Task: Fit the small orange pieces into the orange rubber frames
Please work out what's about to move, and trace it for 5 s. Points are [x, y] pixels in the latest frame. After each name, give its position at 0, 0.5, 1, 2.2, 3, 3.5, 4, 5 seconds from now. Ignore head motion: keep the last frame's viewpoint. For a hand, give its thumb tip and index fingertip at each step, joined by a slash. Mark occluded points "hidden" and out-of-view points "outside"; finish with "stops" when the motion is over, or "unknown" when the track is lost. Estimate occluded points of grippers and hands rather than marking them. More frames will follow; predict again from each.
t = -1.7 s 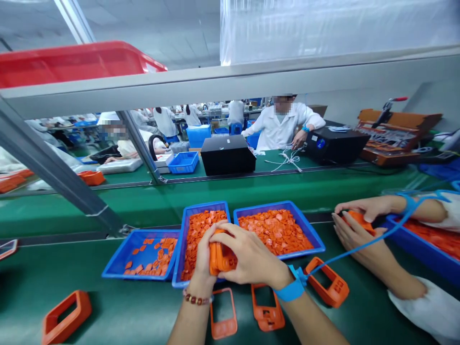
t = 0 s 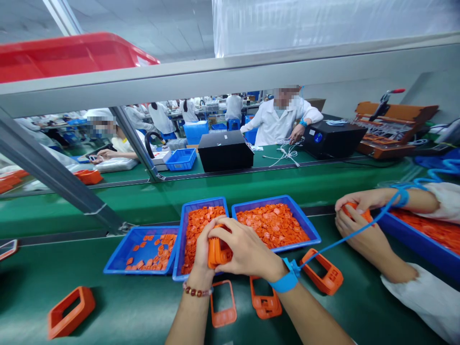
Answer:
stack of orange rubber frames: [218, 249] [218, 249] [218, 250] [217, 251] [217, 250] [224, 237] [213, 233] [204, 230]
left hand: [208, 217]/[216, 216] [209, 217]/[217, 216] [208, 216]/[218, 214] [210, 218]/[223, 216] [203, 217]/[222, 213] [223, 232]/[225, 221] [199, 220]/[212, 209] [192, 221]/[200, 207]
right hand: [215, 270]/[208, 238] [214, 270]/[208, 239] [215, 269]/[208, 239] [215, 265]/[204, 239] [218, 265]/[205, 234] [220, 254]/[214, 212] [244, 221]/[243, 209] [226, 241]/[225, 239]

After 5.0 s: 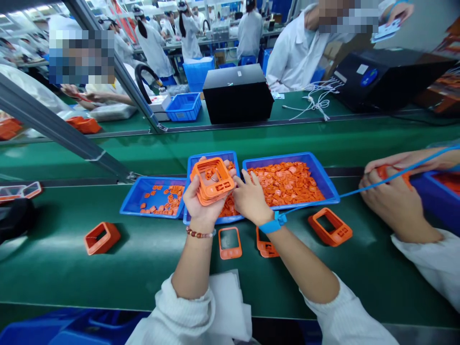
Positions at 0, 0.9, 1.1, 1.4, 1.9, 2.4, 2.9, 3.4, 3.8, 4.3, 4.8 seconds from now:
stack of orange rubber frames: [212, 182] [209, 182] [213, 182] [216, 184] [216, 184] [219, 183] [222, 184] [223, 184] [223, 184] [222, 183] [218, 184]
orange rubber frame with buttons: [213, 178] [212, 178] [216, 178] [219, 181] [217, 180] [220, 179] [223, 179] [224, 179] [224, 179] [223, 178] [219, 180]
small orange button piece: hidden [240, 179] [235, 185] [223, 190] hidden hidden hidden hidden hidden hidden hidden
small orange button piece: hidden hidden hidden hidden hidden hidden hidden hidden hidden [247, 177] [228, 187]
left hand: [198, 172]/[206, 157] [197, 173]/[204, 157] [203, 175]/[207, 158] [204, 175]/[211, 159] [201, 173]/[212, 159] [205, 175]/[218, 167] [210, 170]/[225, 165] [211, 171]/[225, 166] [210, 171]/[224, 162] [208, 171]/[221, 163] [205, 172]/[221, 161]
right hand: [234, 194]/[232, 193] [234, 183]/[234, 177] [228, 190]/[230, 182] [220, 193]/[225, 195] [218, 197]/[218, 193] [215, 193]/[217, 194] [263, 176]/[262, 178] [261, 180]/[258, 179] [257, 187]/[252, 184] [248, 176]/[243, 173] [232, 190]/[226, 187]

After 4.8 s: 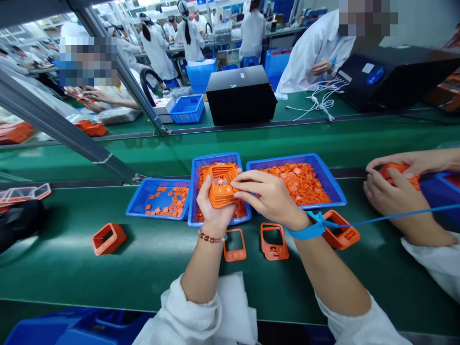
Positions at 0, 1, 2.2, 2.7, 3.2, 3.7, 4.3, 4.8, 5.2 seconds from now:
stack of orange rubber frames: [223, 186] [218, 192] [211, 197] [209, 201] [210, 199] [212, 195] [217, 193] [222, 193] [221, 193]
orange rubber frame with buttons: [224, 182] [220, 193] [211, 198] [208, 202] [208, 201] [211, 197] [212, 192] [220, 190] [220, 190]
left hand: [210, 174]/[225, 163] [202, 181]/[221, 164] [189, 189]/[213, 169] [184, 195]/[208, 170] [186, 192]/[210, 170] [191, 189]/[211, 167] [198, 180]/[219, 162] [203, 178]/[225, 161] [201, 179]/[223, 164]
right hand: [237, 192]/[231, 189] [224, 217]/[233, 188] [223, 221]/[228, 234] [223, 224]/[225, 237] [222, 219]/[225, 235] [221, 218]/[228, 229] [225, 208]/[224, 212] [229, 207]/[232, 214] [227, 208]/[235, 217]

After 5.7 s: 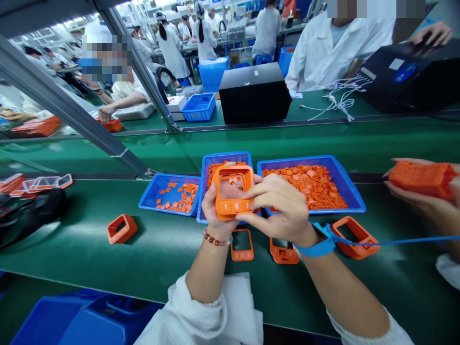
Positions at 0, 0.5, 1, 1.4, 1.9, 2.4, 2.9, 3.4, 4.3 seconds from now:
stack of orange rubber frames: [234, 193] [234, 192] [235, 191] [237, 191] [224, 183] [220, 182] [219, 182] [228, 185] [230, 184]
orange rubber frame with buttons: [234, 191] [235, 190] [237, 188] [245, 185] [244, 248] [244, 244] [244, 241] stops
left hand: [214, 178]/[235, 164] [214, 178]/[233, 163] [216, 178]/[236, 163] [227, 174]/[239, 164] [212, 168]/[224, 160] [206, 167]/[217, 161] [206, 168]/[217, 164] [214, 170]/[228, 156] [220, 170]/[232, 155]
right hand: [236, 214]/[252, 214] [237, 213]/[250, 209] [238, 211]/[248, 204] [246, 201]/[246, 201] [249, 257]/[253, 265] [231, 248]/[234, 257] [238, 248]/[234, 254] [251, 214]/[253, 213] [273, 195]/[268, 196]

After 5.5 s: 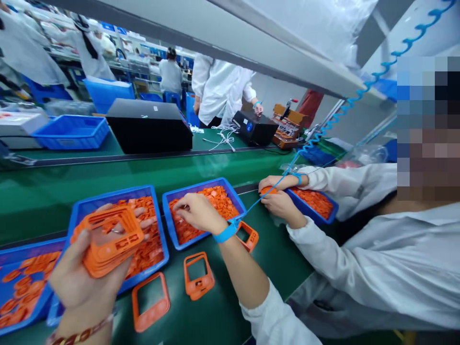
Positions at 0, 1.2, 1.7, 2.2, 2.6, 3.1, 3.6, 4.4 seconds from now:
stack of orange rubber frames: [110, 240] [119, 239] [110, 243] [102, 250] [99, 259] [102, 256] [67, 253] [84, 250]
small orange button piece: hidden [135, 240] [127, 247] [121, 249] hidden hidden hidden hidden
left hand: [85, 228]/[100, 216] [93, 227]/[119, 218] [81, 235]/[108, 218] [70, 243]/[101, 213] [60, 254]/[104, 218] [70, 240]/[111, 211] [19, 250]/[64, 219] [41, 241]/[78, 209]
right hand: [177, 213]/[172, 214] [124, 260]/[129, 244] [117, 262]/[127, 251] [112, 270]/[119, 259] [109, 285]/[121, 260] [122, 266]/[117, 287] [141, 243]/[142, 245] [130, 263]/[133, 264]

